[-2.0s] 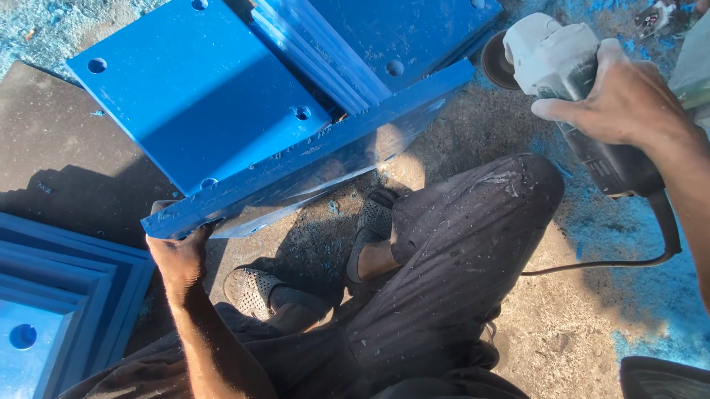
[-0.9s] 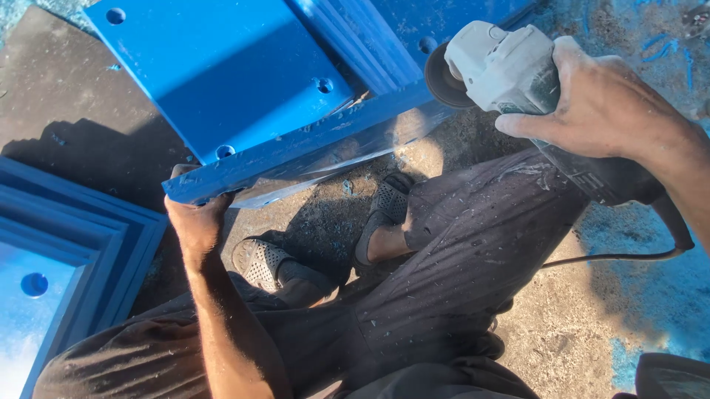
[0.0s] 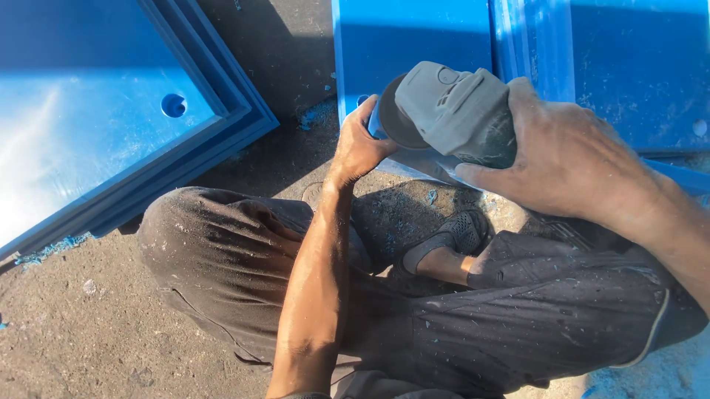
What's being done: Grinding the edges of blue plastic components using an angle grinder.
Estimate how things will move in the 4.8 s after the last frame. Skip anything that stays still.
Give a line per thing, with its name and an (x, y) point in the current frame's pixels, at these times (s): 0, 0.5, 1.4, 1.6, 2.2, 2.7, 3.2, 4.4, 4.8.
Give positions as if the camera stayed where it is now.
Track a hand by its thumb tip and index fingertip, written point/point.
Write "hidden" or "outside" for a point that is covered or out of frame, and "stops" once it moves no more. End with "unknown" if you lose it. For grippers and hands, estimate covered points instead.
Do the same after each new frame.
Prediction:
corded angle grinder: (488, 133) (493, 122) (531, 151) (477, 135) (677, 220) (681, 214) (656, 206) (632, 204) outside
blue plastic plate with corner holes: (455, 168) (459, 167) (473, 170) (452, 165) (510, 162) (516, 165) (517, 171) (504, 164) (498, 169)
left hand: (407, 142)/(394, 99) (396, 145)/(389, 111) (396, 143)/(392, 109) (396, 144)/(392, 112) (396, 144)/(385, 125) (403, 145)/(391, 127) (404, 146)/(394, 127) (395, 141)/(382, 130) (397, 142)/(384, 129)
right hand: (471, 180)/(528, 112) (481, 177)/(537, 113) (516, 198)/(573, 143) (475, 179)/(523, 118) (632, 238)/(701, 204) (634, 235)/outside (618, 233)/(693, 197) (612, 244)/(682, 209) (680, 263)/outside

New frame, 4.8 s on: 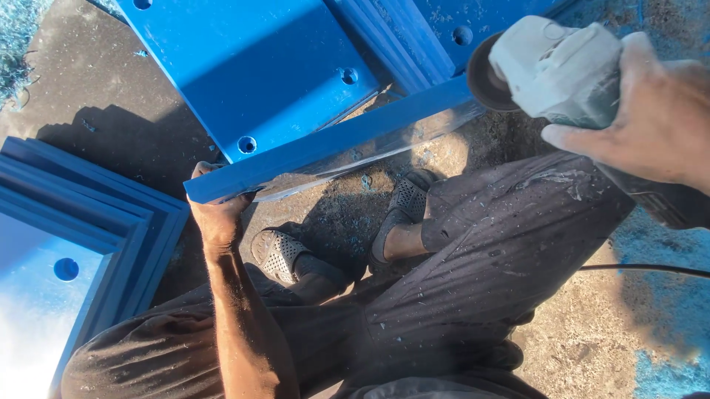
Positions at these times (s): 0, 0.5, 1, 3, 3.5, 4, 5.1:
corded angle grinder: (588, 100) (638, 86) (654, 84) hidden hidden hidden (678, 149)
blue plastic plate with corner holes: (361, 144) (367, 143) (367, 144) (354, 141) (371, 135) (364, 136) (376, 152)
left hand: (251, 185)/(230, 183) (254, 185)/(237, 184) (252, 189)/(239, 185) (264, 185)/(222, 173) (250, 186)/(220, 180) (248, 180)/(212, 165) (513, 103)/(502, 46)
right hand: (554, 136)/(621, 64) (593, 121)/(667, 54) (605, 119)/(684, 50) unknown

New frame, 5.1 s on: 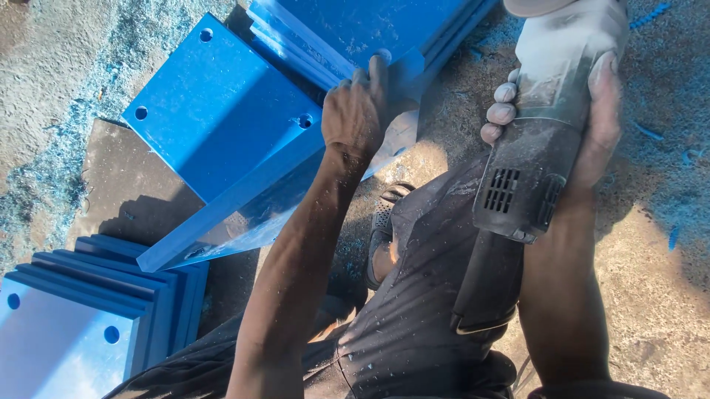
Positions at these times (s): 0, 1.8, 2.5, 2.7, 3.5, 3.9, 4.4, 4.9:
corded angle grinder: (541, 122) hidden (510, 55) (454, 83) (169, 233) (125, 247) (406, 166) (580, 115)
blue plastic plate with corner holes: (283, 188) (113, 316) (143, 289) (134, 296) outside outside outside (125, 263)
left hand: (407, 104)/(371, 57) (138, 307)/(123, 301) (137, 303)/(122, 296) (123, 305)/(120, 298) (131, 314)/(94, 301) (141, 314)/(94, 291) (120, 329)/(96, 308) (75, 282)/(60, 271)

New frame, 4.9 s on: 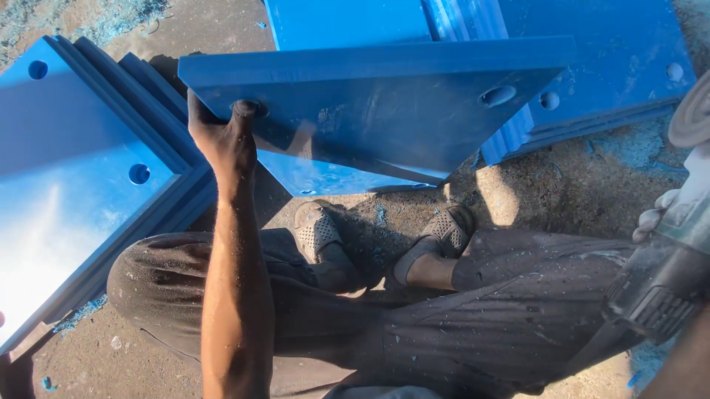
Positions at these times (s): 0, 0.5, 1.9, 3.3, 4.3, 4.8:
corded angle grinder: (677, 238) (615, 236) (627, 222) (706, 218) (695, 250) (667, 265)
blue plastic plate with corner holes: (377, 111) (340, 82) (409, 34) (416, 38) stops
blue plastic plate with corner holes: (605, 50) (605, 50) (605, 50) (638, 61) (510, 88) (458, 105)
left hand: (248, 98)/(222, 78) (229, 44)/(220, 48) (377, 148)/(393, 99) (513, 140)/(491, 133) (356, 120)/(351, 106) (299, 144)/(294, 106)
right hand: outside/(680, 213) (636, 231)/(592, 226) (642, 226)/(633, 207) outside/(695, 199) outside/(685, 216) (709, 254)/(662, 229)

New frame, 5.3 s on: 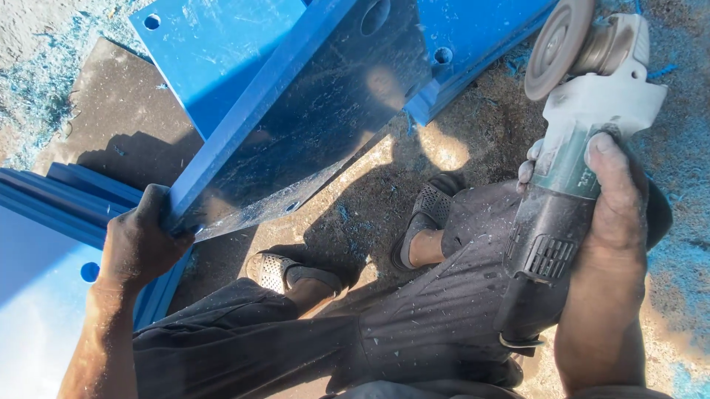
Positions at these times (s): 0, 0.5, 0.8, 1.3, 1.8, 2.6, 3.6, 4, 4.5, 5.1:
corded angle grinder: (577, 172) (549, 146) (507, 121) (340, 142) (180, 249) (232, 205) (434, 83) (375, 129) (446, 84) (500, 38)
blue plastic plate with corner holes: (311, 122) (276, 163) (242, 190) (105, 307) (108, 361) (139, 317) (114, 264) (167, 212) (229, 164) (303, 139)
left hand: (191, 234)/(169, 199) (177, 257)/(164, 224) (170, 274)/(152, 252) (186, 272)/(191, 257) (214, 272)/(203, 257) (222, 256)/(199, 249) (205, 271)/(186, 246) (225, 256)/(206, 232) (250, 244)/(230, 215) (249, 240)/(231, 228)
right hand: (596, 146)/(560, 125) (555, 134)/(538, 116) (487, 131)/(495, 71) (353, 183)/(342, 113) (217, 281)/(184, 224) (266, 239)/(232, 171) (440, 143)/(444, 77) (392, 171)/(406, 98) (451, 128)/(484, 44) (493, 84)/outside

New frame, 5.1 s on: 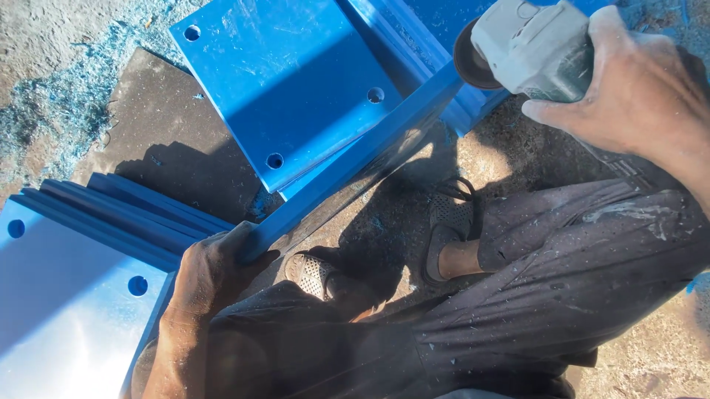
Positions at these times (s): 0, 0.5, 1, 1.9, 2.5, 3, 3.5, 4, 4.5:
corded angle grinder: (549, 67) (529, 67) (591, 90) (571, 96) hidden hidden (404, 122) (328, 154) (285, 163)
blue plastic plate with corner holes: (366, 155) (355, 162) (347, 166) (297, 234) (420, 164) (343, 164) (309, 197) (323, 201) (316, 200)
left hand: (272, 254)/(253, 241) (271, 255)/(255, 238) (276, 246)/(253, 232) (360, 124)/(359, 93) (295, 211)/(228, 180) (256, 234)/(207, 202) (255, 229)/(216, 191) (259, 221)/(219, 196) (261, 222)/(225, 193)
right hand: (538, 110)/(600, 34) (525, 110)/(586, 28) (557, 97)/(609, 52) (602, 53)/(542, 80) unknown

